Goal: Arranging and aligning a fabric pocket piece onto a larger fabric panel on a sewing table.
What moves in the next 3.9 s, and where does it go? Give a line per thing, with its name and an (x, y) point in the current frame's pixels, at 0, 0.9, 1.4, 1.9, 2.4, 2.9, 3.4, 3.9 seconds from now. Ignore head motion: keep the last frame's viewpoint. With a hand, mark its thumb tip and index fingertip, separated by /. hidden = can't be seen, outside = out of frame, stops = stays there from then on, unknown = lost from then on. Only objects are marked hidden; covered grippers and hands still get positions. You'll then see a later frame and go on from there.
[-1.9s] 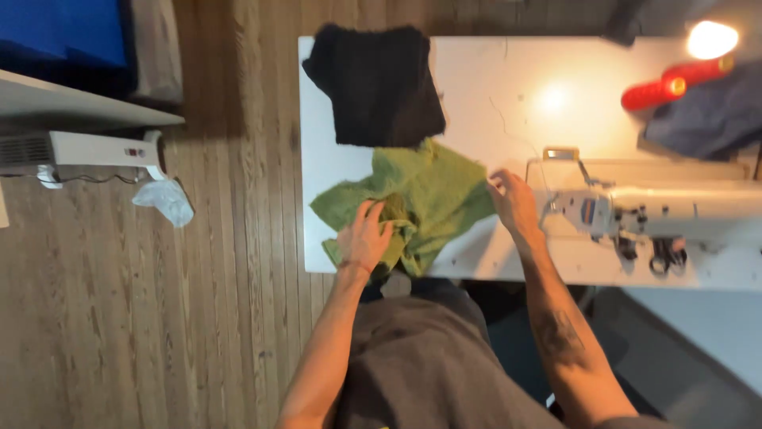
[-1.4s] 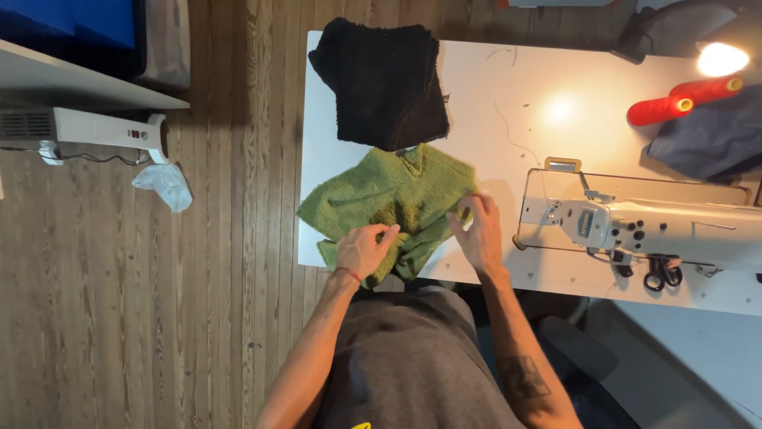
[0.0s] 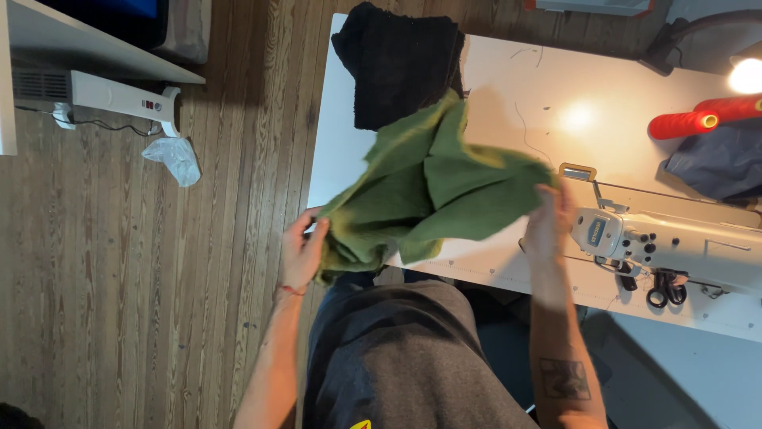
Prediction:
large green fleece panel: (435, 185) (421, 180) (440, 179) (423, 153) (419, 201) stops
green fleece pocket piece: (345, 250) (309, 214) (335, 232) (332, 204) (332, 251) (339, 328) (312, 367) (307, 371)
left hand: (325, 219)/(330, 212) (364, 189)/(366, 168) (342, 175)/(339, 166) (314, 155)/(297, 127) (331, 251)/(339, 232) (331, 314)/(306, 288) (308, 346)/(285, 320) (310, 356)/(287, 326)
right hand: (546, 186)/(550, 175) (449, 190)/(464, 156) (553, 150)/(557, 143) (537, 105)/(583, 63) (447, 211)/(463, 181) outside (477, 155)/(495, 96) (409, 263)/(428, 255)

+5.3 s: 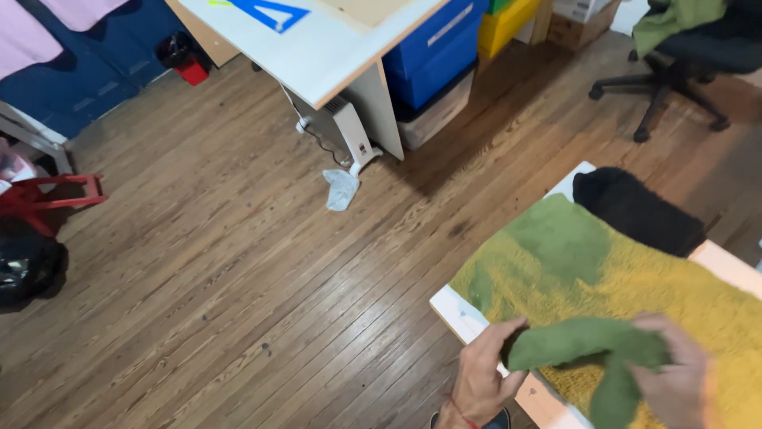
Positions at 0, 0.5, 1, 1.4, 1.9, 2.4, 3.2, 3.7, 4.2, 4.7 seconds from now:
large green fleece panel: (625, 292) (625, 292) (625, 292) (625, 292) (625, 292) (625, 292) (638, 256) (638, 269) (615, 261) (575, 230)
green fleece pocket piece: (595, 352) (651, 408) outside (618, 350) (591, 298) (595, 298) (586, 303) (577, 317) (593, 307) (593, 308)
left hand: (520, 365)/(518, 323) outside/(593, 395) outside (538, 305)/(542, 293) (549, 236)/(542, 232) (534, 253)/(535, 227) (517, 256)/(520, 222) (475, 241)/(470, 216) (454, 259)/(447, 246) (446, 268)/(435, 266)

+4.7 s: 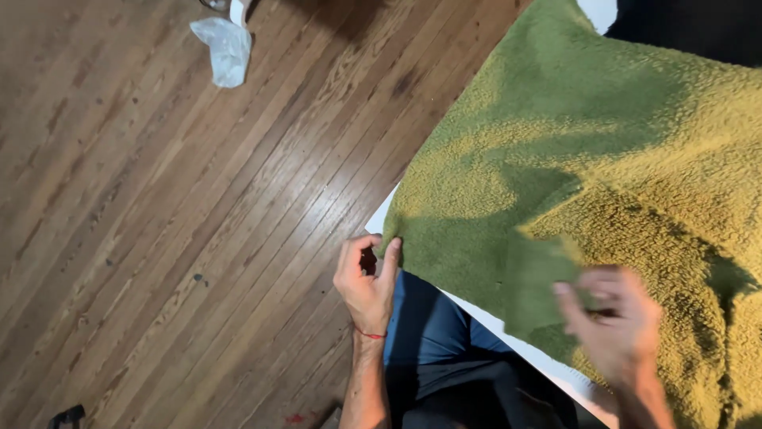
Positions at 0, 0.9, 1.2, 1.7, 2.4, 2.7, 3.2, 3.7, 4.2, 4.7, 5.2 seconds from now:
large green fleece panel: (631, 173) (667, 177) (667, 174) (667, 177) (659, 193) (659, 191) (717, 237) (724, 231) outside (703, 241) (678, 250)
green fleece pocket piece: (637, 280) (612, 292) (612, 292) (618, 298) (638, 314) (739, 297) stops
left hand: (395, 242)/(377, 243) (493, 307)/(501, 295) (470, 292)/(467, 274) (447, 271)/(439, 248) (413, 253)/(389, 232) (435, 279)/(419, 256) (629, 379)/(636, 347) (572, 309)/(556, 218) (559, 244)/(566, 210) (532, 316)/(520, 228) (597, 347)/(612, 282)
right hand: (562, 288)/(580, 286) (627, 295)/(655, 294) (629, 298)/(660, 296) (637, 303)/(665, 301) (657, 322)/(694, 318) (643, 328)/(648, 312) (671, 327)/(672, 274) (673, 338)/(659, 284) (620, 320)/(660, 267) (640, 349)/(652, 301) (646, 358)/(648, 303)

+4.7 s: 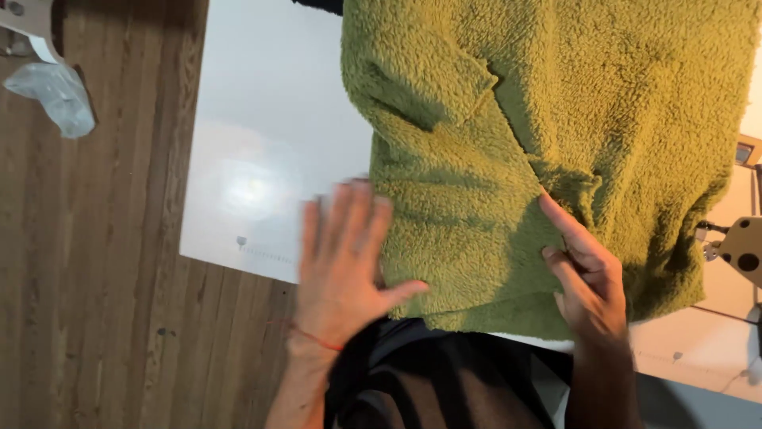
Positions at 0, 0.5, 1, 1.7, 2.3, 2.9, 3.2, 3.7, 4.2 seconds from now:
large green fleece panel: (542, 137) (530, 153) (544, 147) (531, 150) (489, 161) (491, 151) (611, 197) (584, 184) (583, 198)
green fleece pocket piece: (575, 197) (575, 197) (575, 197) (547, 250) (681, 358) (543, 368) (495, 428) (521, 381) outside
left hand: (422, 280)/(375, 196) (497, 281)/(486, 211) (446, 311)/(433, 261) (283, 200)/(249, 162) (226, 103)/(218, 72) (212, 32)/(198, 19) (424, 273)/(417, 239) (496, 265)/(520, 242) (560, 28)/(609, 31)
right hand: (551, 256)/(547, 202) (557, 263)/(547, 204) (536, 289)/(515, 231) (485, 264)/(522, 200) outside/(621, 383) (459, 404)/(440, 361) (449, 394)/(446, 341) (540, 314)/(542, 290) (567, 375)/(571, 350)

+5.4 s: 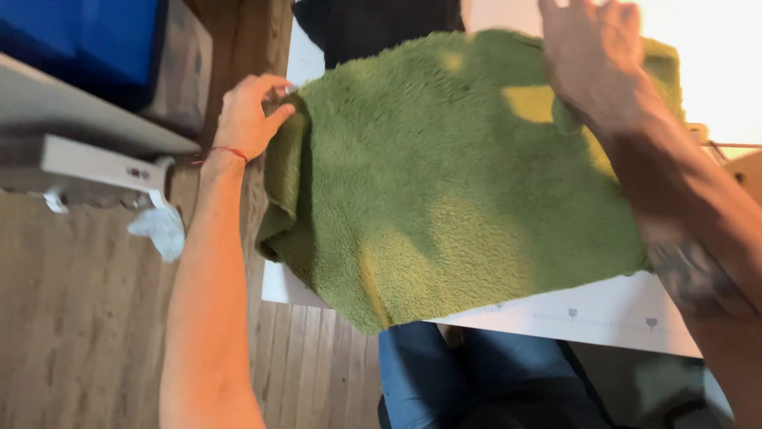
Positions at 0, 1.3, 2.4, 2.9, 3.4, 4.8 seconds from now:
large green fleece panel: (458, 179) (425, 206) (301, 229) (236, 171) outside (433, 170)
green fleece pocket piece: (568, 116) (708, 371) (549, 333) (627, 337) (583, 8) (596, 404)
left hand: (291, 110)/(281, 85) (619, 302)/(622, 270) (166, 310)/(174, 274) outside unknown
right hand: (558, 31)/(554, 14) (704, 418)/(704, 368) (368, 363)/(384, 312) (471, 239)/(482, 200) outside outside

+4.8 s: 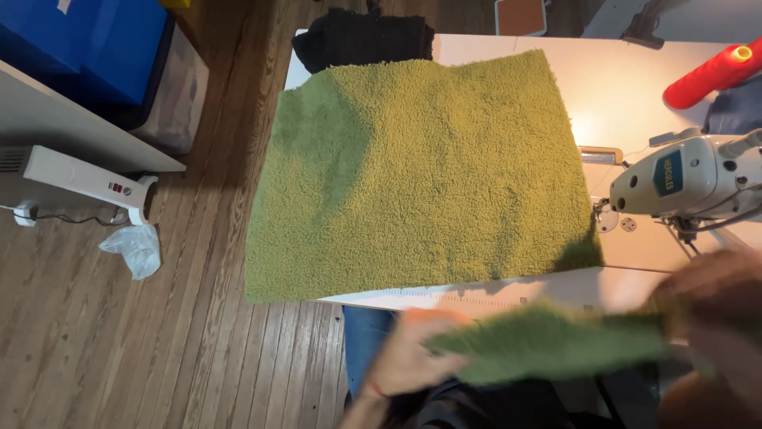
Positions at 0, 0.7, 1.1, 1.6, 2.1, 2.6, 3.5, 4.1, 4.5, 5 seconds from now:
green fleece pocket piece: (554, 343) (415, 227) (422, 256) (415, 249) (413, 240) (412, 239) (409, 246) (409, 251) (409, 255) (402, 251)
left hand: (469, 354)/(473, 328) (346, 205)/(328, 187) (317, 307)/(293, 295) (304, 281)/(278, 259) (344, 208)/(330, 184) (343, 204)/(325, 179) (367, 275)/(346, 222) (342, 326)/(348, 306) (351, 330)/(348, 307) (388, 263)/(378, 210)
right hand: (678, 302)/(676, 296) (522, 223)/(530, 196) (541, 269)/(550, 248) (537, 268)/(550, 246) (461, 205)/(475, 161) (472, 188)/(486, 156) (479, 276)/(481, 219) (513, 316)/(504, 298) (507, 326)/(503, 301) (426, 248)/(418, 202)

